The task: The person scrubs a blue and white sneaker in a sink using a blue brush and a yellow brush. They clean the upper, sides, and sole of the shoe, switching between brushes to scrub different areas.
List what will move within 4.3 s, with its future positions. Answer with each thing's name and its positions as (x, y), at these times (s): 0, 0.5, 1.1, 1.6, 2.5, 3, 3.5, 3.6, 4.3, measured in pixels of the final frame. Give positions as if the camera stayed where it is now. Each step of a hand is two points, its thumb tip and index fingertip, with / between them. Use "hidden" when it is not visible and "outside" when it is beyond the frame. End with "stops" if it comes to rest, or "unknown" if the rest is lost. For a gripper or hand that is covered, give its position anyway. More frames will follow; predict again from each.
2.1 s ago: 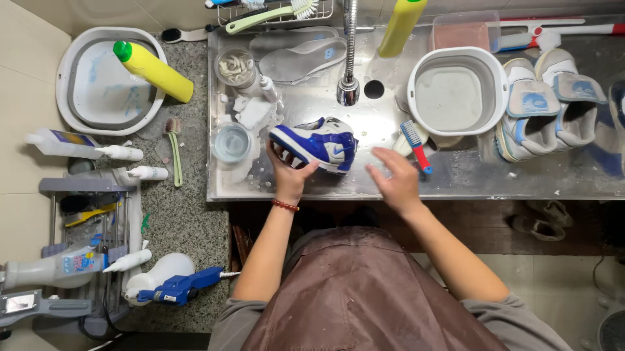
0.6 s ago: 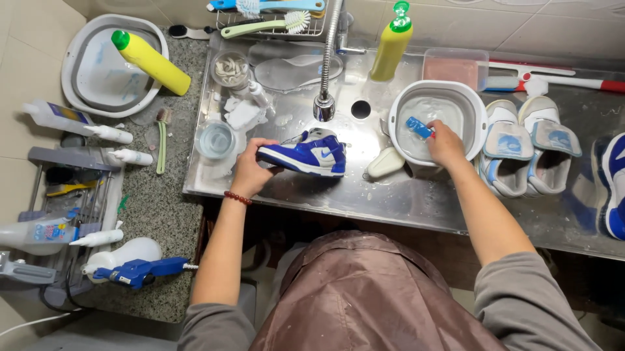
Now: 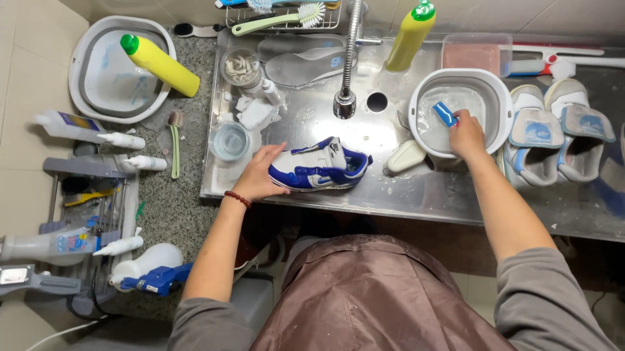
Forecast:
blue and white sneaker: (319, 167) (310, 157) (306, 144) (314, 149) (300, 150) (305, 150) stops
blue brush with red handle: (450, 118) (446, 122) (444, 114) (416, 126) (301, 151) (306, 148) (325, 137) (313, 144) (303, 157)
left hand: (287, 194)/(286, 144) (272, 146)/(292, 128) (324, 164)/(320, 156) (303, 152)/(312, 153) (290, 151)/(302, 154) (295, 151)/(306, 155) stops
right hand: (452, 126)/(457, 112) (443, 129)/(450, 117) (440, 123)/(448, 111) (415, 136)/(421, 123) (311, 155)/(306, 148) (315, 153)/(305, 149) (330, 140)/(322, 132) (322, 144)/(314, 136) (314, 154)/(302, 151)

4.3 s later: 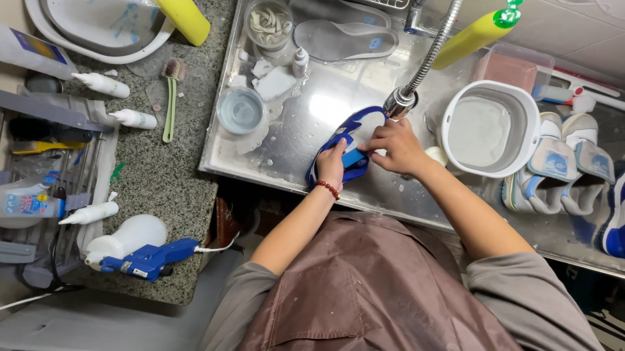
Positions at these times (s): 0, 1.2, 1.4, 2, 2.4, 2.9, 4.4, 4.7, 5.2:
blue and white sneaker: (352, 142) (358, 137) (362, 136) (361, 142) (362, 146) (367, 152) (379, 162) (374, 167) (370, 169)
blue brush with red handle: (361, 154) (357, 157) (356, 160) (377, 148) (371, 156) (374, 153) (373, 179) (395, 170) (394, 176)
left hand: (342, 139)/(351, 146) (331, 139)/(349, 136) (333, 139)/(354, 136) (333, 139)/(359, 137) (345, 150)/(360, 143) (349, 155)/(367, 146) (349, 151)/(371, 153) (358, 156)/(373, 154) (363, 167)/(373, 160)
right hand: (376, 154)/(364, 148) (361, 165)/(361, 150) (364, 164)/(364, 150) (375, 162)/(373, 150) (381, 159)/(375, 147) (388, 158)/(378, 148) (386, 184)/(376, 177) (398, 177)/(387, 170) (399, 180)/(388, 175)

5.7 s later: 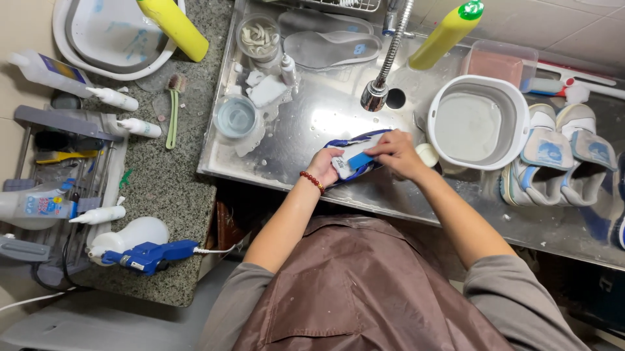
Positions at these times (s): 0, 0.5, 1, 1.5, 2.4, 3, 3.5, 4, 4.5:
blue brush with red handle: (369, 156) (363, 169) (382, 151) (385, 149) (362, 155) (384, 149) (376, 151) (389, 145) (381, 150)
right hand: (375, 165)/(363, 159) (378, 163)/(367, 160) (389, 151)/(378, 148) (389, 154)/(378, 150) (375, 160)/(371, 150) (391, 157)/(384, 145) (383, 157)/(380, 147) stops

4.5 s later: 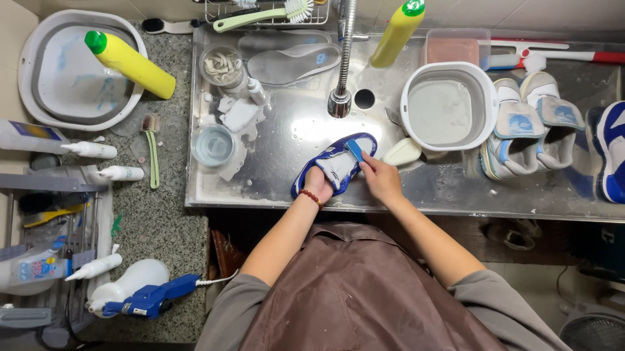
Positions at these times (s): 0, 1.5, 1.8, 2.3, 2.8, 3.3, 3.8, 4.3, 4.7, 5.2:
blue and white sneaker: (337, 165) (335, 175) (334, 175) (329, 176) (330, 179) (329, 178) (328, 178) (330, 178) (331, 181) (328, 174)
blue brush with red handle: (359, 157) (372, 157) (371, 156) (368, 162) (361, 163) (370, 169) (351, 162) (360, 165) (366, 175) (354, 167)
left hand: (326, 160)/(338, 152) (333, 165)/(344, 165) (338, 167)/(348, 167) (334, 169)/(343, 168) (332, 164)/(342, 164) (327, 163)/(338, 162) (337, 167)/(345, 167) (332, 166)/(341, 166) (333, 173)/(341, 172) (320, 161)/(337, 158)
right hand: (362, 163)/(362, 151) (373, 165)/(370, 155) (378, 163)/(372, 154) (374, 171)/(368, 160) (368, 168)/(362, 158) (372, 180)/(367, 167) (359, 169)/(349, 159) (373, 173)/(362, 162) (371, 178)/(361, 176) (359, 176)/(349, 168)

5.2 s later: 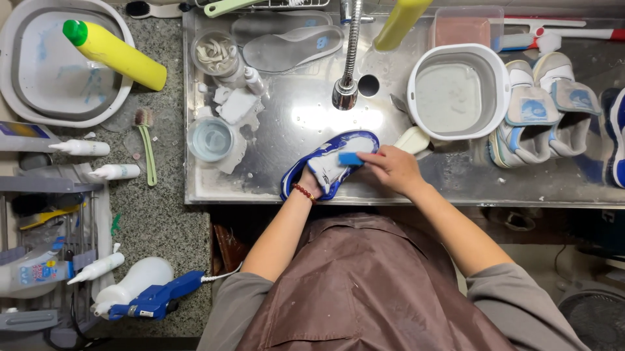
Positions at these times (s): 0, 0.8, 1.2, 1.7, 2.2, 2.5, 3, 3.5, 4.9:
blue and white sneaker: (332, 165) (329, 156) (330, 156) (333, 148) (341, 147) (341, 151) (345, 154) (349, 157) (336, 152)
blue brush with red handle: (360, 159) (333, 172) (343, 170) (356, 150) (342, 163) (344, 159) (337, 160) (337, 158) (346, 162)
left hand: (323, 151)/(340, 148) (319, 149)/(330, 145) (318, 153)/(335, 150) (316, 155)/(332, 142) (304, 144)/(328, 137) (303, 141)/(331, 136) (307, 140)/(337, 141) (308, 140)/(337, 141) (321, 144)/(332, 142)
right hand: (366, 169)/(355, 160) (335, 179)/(336, 165) (344, 173)/(350, 162) (351, 160)/(357, 153) (341, 176)/(340, 162) (343, 172)/(343, 159) (342, 173)/(340, 160) (342, 171)/(340, 156) (355, 163)/(346, 155)

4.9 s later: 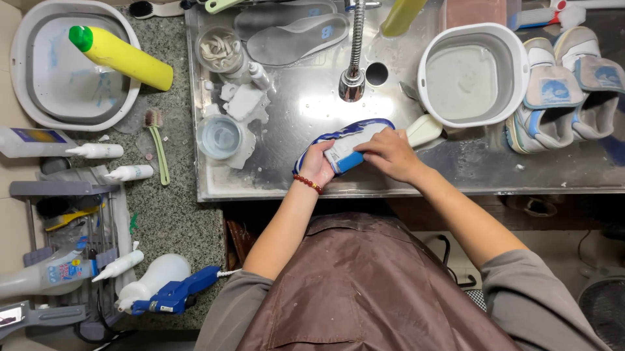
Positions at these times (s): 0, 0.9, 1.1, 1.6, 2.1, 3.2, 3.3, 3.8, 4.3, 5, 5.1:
blue brush with red handle: (358, 157) (366, 149) (360, 157) (362, 152) (358, 145) (386, 134) (377, 139) (393, 129) (375, 143) (377, 138) (379, 132)
left hand: (332, 139)/(343, 136) (324, 135)/(343, 136) (323, 134)/(344, 136) (320, 137)/(342, 137) (346, 171)/(350, 147) (338, 166)/(339, 139) (339, 165)/(341, 139) (337, 142)/(349, 136) (327, 136)/(347, 130) stops
right hand: (367, 158)/(358, 150) (366, 155)/(356, 148) (365, 164)/(353, 157) (366, 161)/(353, 153) (359, 152)/(349, 140) (385, 141)/(386, 129) (377, 144)/(378, 133) (386, 138)/(388, 128) (376, 153)/(381, 136) (375, 146)/(384, 129) (375, 144)/(383, 128)

